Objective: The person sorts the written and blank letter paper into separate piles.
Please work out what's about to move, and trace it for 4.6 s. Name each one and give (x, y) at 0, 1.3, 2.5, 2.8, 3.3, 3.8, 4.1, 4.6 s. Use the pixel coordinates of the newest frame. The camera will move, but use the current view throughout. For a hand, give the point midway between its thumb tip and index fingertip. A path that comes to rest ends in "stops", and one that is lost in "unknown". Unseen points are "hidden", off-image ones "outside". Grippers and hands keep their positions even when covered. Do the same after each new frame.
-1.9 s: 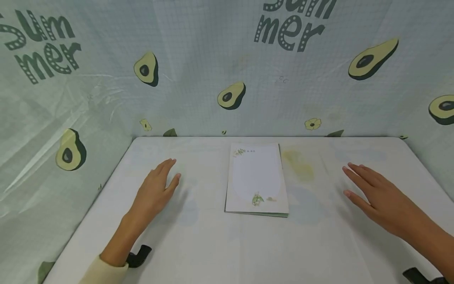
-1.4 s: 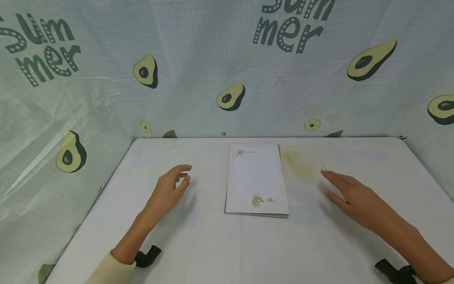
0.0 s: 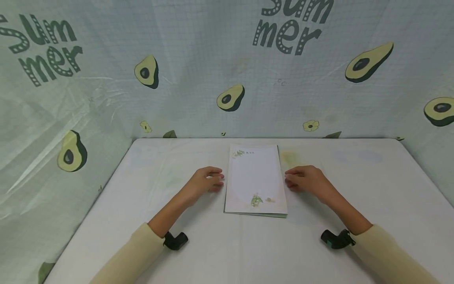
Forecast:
pale pink floral letter paper: (255, 177) (257, 175) (274, 164) (280, 164) (289, 162) (301, 160) (310, 158) (319, 159)
left hand: (218, 175) (230, 170) (241, 165) (246, 165) (255, 163) (265, 159) (273, 157) (281, 159)
right hand: (282, 176) (278, 172) (299, 164) (305, 165) (314, 163) (330, 164) (338, 162) (346, 162)

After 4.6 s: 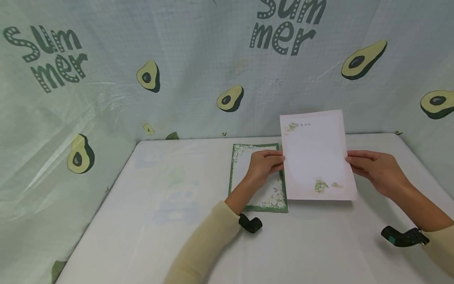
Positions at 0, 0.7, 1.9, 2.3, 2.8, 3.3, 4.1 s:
pale pink floral letter paper: (316, 155) (322, 161) (318, 170) (324, 172) (322, 175) stops
left hand: (280, 156) (287, 160) (287, 166) (284, 163) (250, 154) (225, 162) (227, 170)
right hand: (343, 158) (348, 160) (344, 165) (350, 168) (340, 166) (298, 173) (279, 172)

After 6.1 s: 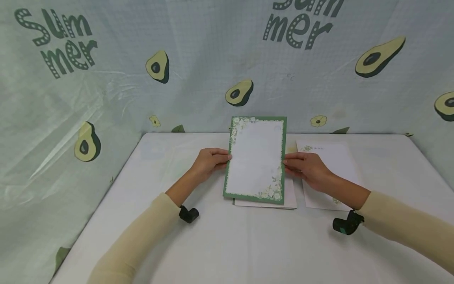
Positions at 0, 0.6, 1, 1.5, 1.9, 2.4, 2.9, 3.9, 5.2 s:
green-bordered letter paper: (256, 159) (250, 158) (241, 158) (233, 156) (224, 157) (214, 159) (207, 163) (199, 165) (201, 171)
left hand: (227, 156) (220, 154) (211, 153) (202, 154) (193, 156) (184, 159) (178, 160) (172, 162) (170, 164)
right hand: (282, 160) (276, 159) (268, 159) (259, 156) (251, 157) (241, 158) (233, 161) (223, 161) (235, 159)

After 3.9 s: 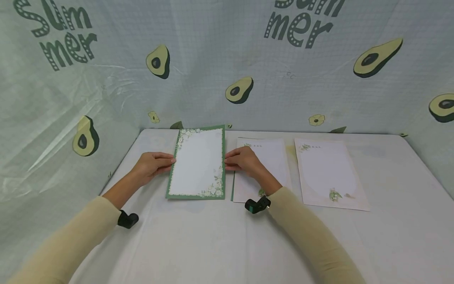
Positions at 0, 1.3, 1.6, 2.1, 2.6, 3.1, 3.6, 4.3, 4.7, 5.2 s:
pale pink floral letter paper: (262, 170) (262, 170) (262, 170) (262, 170) (263, 169) (264, 168) (263, 167) (264, 167) (265, 165) (265, 157)
left hand: (171, 159) (170, 160) (186, 159) (221, 161) (232, 163) (233, 163) (236, 161) (236, 159) (236, 158) (234, 155)
right hand: (222, 159) (235, 156) (262, 155) (288, 161) (284, 165) (284, 163) (282, 160) (284, 161) (287, 160) (287, 156)

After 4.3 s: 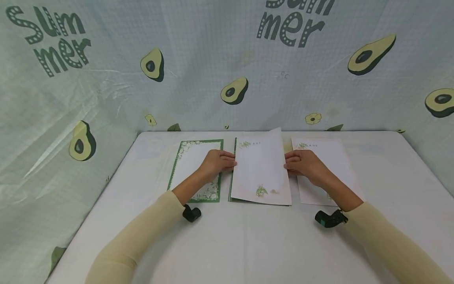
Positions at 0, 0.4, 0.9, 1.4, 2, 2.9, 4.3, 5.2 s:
pale pink floral letter paper: (260, 167) (262, 165) (261, 157) (265, 156) (271, 155) (276, 152) (286, 152) (293, 152)
left hand: (233, 160) (232, 159) (231, 156) (233, 153) (237, 152) (244, 151) (253, 151) (259, 152)
right hand: (281, 161) (283, 160) (283, 156) (289, 154) (295, 153) (302, 150) (312, 150) (319, 152)

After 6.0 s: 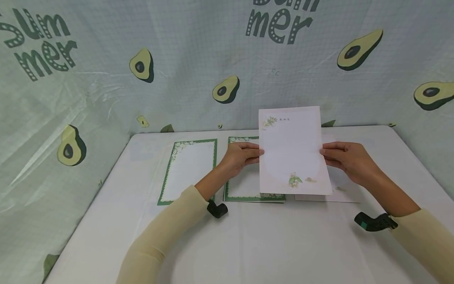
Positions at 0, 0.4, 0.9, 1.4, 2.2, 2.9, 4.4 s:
pale pink floral letter paper: (292, 150) (295, 151) (301, 150) (308, 151) (320, 153) (321, 163) (319, 165)
left hand: (259, 150) (261, 150) (266, 150) (273, 149) (284, 151) (288, 157) (283, 155)
right hand: (318, 150) (321, 150) (326, 150) (335, 150) (345, 152) (347, 158) (343, 158)

